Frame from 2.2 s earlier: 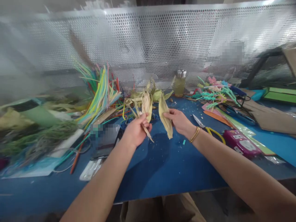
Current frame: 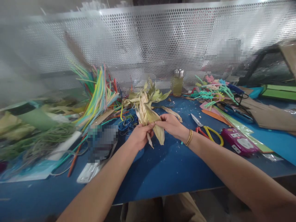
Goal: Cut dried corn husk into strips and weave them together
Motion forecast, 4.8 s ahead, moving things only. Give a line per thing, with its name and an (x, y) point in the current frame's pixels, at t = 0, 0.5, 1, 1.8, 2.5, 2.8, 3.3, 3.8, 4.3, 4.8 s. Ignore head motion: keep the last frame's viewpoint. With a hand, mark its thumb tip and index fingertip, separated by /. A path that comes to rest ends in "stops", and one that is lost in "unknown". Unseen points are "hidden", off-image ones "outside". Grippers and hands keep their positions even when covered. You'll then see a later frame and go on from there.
bunch of thin corn husk strips: (147, 134) (146, 125) (142, 128) (144, 134) (144, 135) (141, 124) (135, 123) (141, 122) (140, 121) (141, 118)
pale green corn husk leaf: (157, 125) (163, 118) (166, 114) (155, 123) (156, 125) (158, 124) (171, 118) (182, 114) stops
left hand: (158, 124)/(151, 127) (146, 115)/(145, 116) (145, 115)/(141, 117) (156, 122)/(150, 125) (157, 124)/(151, 127) (151, 119)/(147, 120) (133, 116)/(133, 118) (143, 119)/(141, 116) (135, 112)/(138, 109) (146, 116)/(148, 112)
right hand: (155, 124)/(157, 125) (166, 113)/(168, 113) (165, 111)/(167, 112) (155, 120)/(158, 121) (154, 123)/(158, 125) (159, 120)/(162, 121) unknown

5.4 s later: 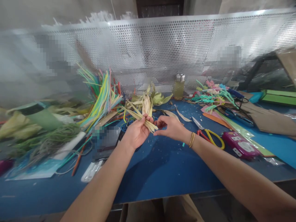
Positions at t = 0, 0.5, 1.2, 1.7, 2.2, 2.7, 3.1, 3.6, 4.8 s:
bunch of thin corn husk strips: (142, 119) (141, 120) (136, 115) (138, 118) (156, 111) (155, 111) (155, 112) (151, 113) (159, 110)
left hand: (145, 118)/(146, 115) (145, 119)/(145, 116) (147, 118)/(147, 120) (135, 111)/(136, 113) unknown
right hand: (154, 137)/(159, 129) (153, 135)/(155, 129) (149, 132)/(150, 129) (155, 126)/(155, 128) (172, 113)/(172, 115) (172, 112)/(174, 114) (172, 112)/(174, 115) (170, 113)/(170, 116) (179, 109)/(177, 112)

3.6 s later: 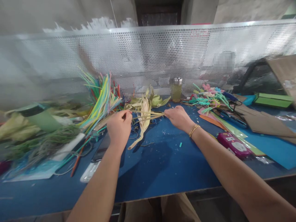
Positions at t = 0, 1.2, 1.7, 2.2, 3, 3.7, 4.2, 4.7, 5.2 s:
bunch of thin corn husk strips: (149, 115) (157, 112) (153, 112) (157, 113) (155, 125) (160, 127) (156, 124) (155, 125) (152, 129)
left hand: (129, 114)/(132, 113) (142, 123)/(146, 124) (136, 119)/(140, 116) (139, 120)/(136, 112) (157, 127)/(157, 131) (162, 130)/(164, 134) (160, 128)/(158, 129) (160, 127)/(159, 129) (151, 131)/(155, 136)
right hand: (167, 115)/(167, 118) (176, 111)/(174, 114) (173, 111)/(170, 114) (177, 112)/(174, 114) (164, 116)/(162, 112) (162, 112)/(160, 118) (155, 120)/(150, 124) (154, 120)/(152, 127) (192, 127)/(197, 128)

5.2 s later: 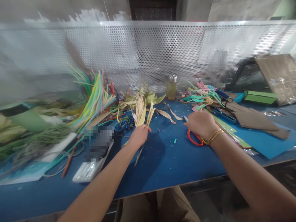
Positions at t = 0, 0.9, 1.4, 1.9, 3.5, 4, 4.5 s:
bunch of thin corn husk strips: (147, 126) (153, 128) stops
red and yellow handled scissors: (192, 132) (192, 121) (192, 114) (187, 118) hidden (110, 122) (181, 125)
left hand: (146, 129)/(150, 133) (116, 117)/(115, 116) unknown

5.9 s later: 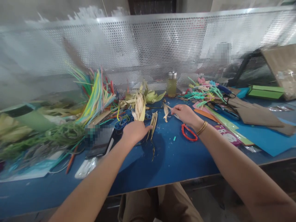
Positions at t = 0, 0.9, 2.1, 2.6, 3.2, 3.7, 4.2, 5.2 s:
bunch of thin corn husk strips: (153, 126) (157, 121) (159, 121) (153, 128) (155, 132) (151, 135) (151, 136) (151, 139)
left hand: (153, 127)/(143, 134) (159, 126)/(153, 128) (161, 126)/(162, 131) (159, 122)/(160, 128) (158, 125)/(160, 126) (158, 121)/(156, 125) (158, 121)/(155, 124) (161, 130)/(156, 126)
right hand: (172, 110)/(172, 115) (156, 117)/(156, 124) (162, 109)/(159, 112) (157, 113)/(159, 116) (161, 112)/(161, 111) (156, 116)/(157, 117) (154, 120)/(156, 122) (155, 119)/(158, 123)

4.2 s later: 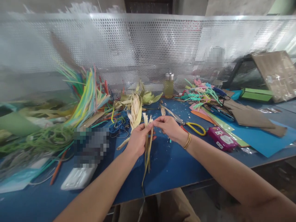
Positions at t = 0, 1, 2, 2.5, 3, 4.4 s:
left hand: (155, 124)/(153, 127) (158, 133)/(154, 129) (147, 123)/(152, 125) (153, 125)/(151, 128) (156, 127)/(152, 130) (154, 126)/(152, 129)

